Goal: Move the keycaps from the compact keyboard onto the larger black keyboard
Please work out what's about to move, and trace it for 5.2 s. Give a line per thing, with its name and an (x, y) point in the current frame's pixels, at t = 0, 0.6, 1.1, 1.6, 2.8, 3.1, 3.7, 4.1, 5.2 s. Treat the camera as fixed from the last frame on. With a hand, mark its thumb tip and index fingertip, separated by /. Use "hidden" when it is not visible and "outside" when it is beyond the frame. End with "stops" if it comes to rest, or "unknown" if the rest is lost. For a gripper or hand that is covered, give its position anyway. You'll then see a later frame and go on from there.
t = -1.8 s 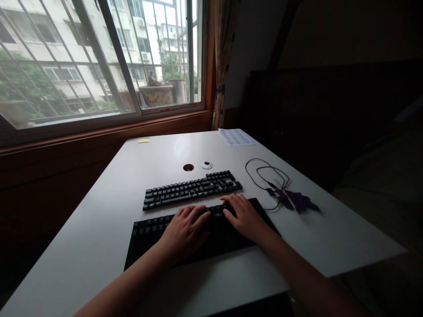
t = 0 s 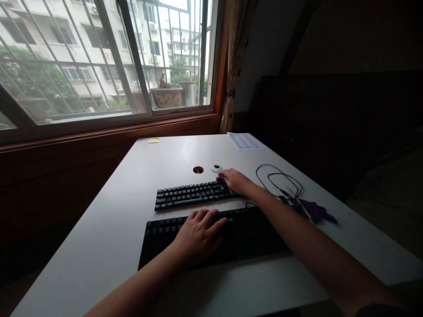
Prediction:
small black keycap: (218, 179) (214, 178) (214, 177) (216, 182) (240, 214) (240, 214) (247, 211) hidden hidden
left hand: (221, 237)/(228, 220) (222, 238)/(227, 219) (214, 229)/(220, 214) (212, 226)/(218, 214) stops
right hand: (225, 177)/(218, 176) (220, 176)/(214, 174) (215, 177)/(210, 174) (217, 184)/(213, 180) (243, 219)/(239, 220) (243, 220)/(241, 223) (250, 217)/(244, 213) (244, 215)/(244, 202) (241, 216)/(243, 206)

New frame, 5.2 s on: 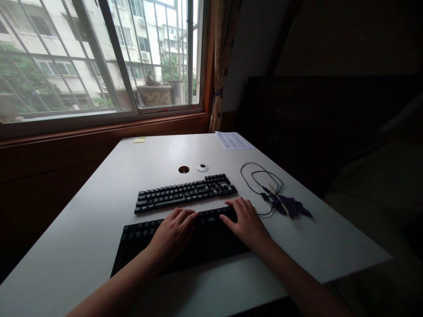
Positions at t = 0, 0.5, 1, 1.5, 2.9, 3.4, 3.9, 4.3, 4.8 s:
left hand: (192, 225)/(201, 215) (192, 225)/(200, 215) (192, 225)/(200, 215) (192, 225)/(200, 215) (186, 226)/(190, 208) (184, 226)/(190, 208) (184, 226)/(189, 211) stops
right hand: (224, 215)/(226, 205) (227, 213)/(226, 202) (225, 215)/(226, 202) (227, 213)/(227, 202) (236, 207)/(231, 201) (237, 188)/(231, 187) (215, 179)/(207, 174) (213, 179)/(205, 175) (210, 177)/(203, 173)

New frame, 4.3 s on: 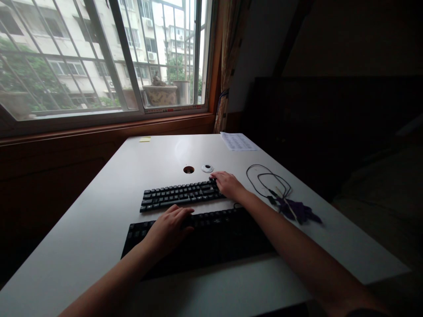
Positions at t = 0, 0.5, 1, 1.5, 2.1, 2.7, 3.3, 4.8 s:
small black keycap: (211, 179) (209, 178) (209, 178) (208, 177) (226, 192) (231, 215) (232, 217) hidden
right hand: (218, 180)/(210, 176) (215, 177)/(208, 174) (210, 178)/(206, 175) (209, 178)/(205, 174) (231, 197)/(225, 189) (235, 219)/(231, 216) (236, 221)/(231, 218) (233, 215)/(236, 209)

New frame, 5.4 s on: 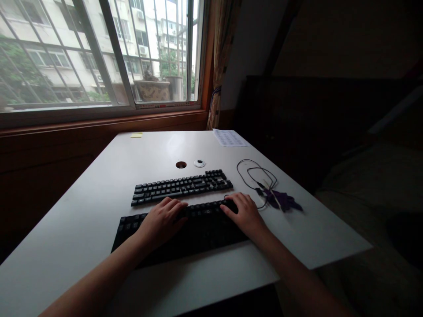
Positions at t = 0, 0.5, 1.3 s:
right hand: (223, 206)/(226, 200) (223, 207)/(226, 200) (235, 206)/(225, 204)

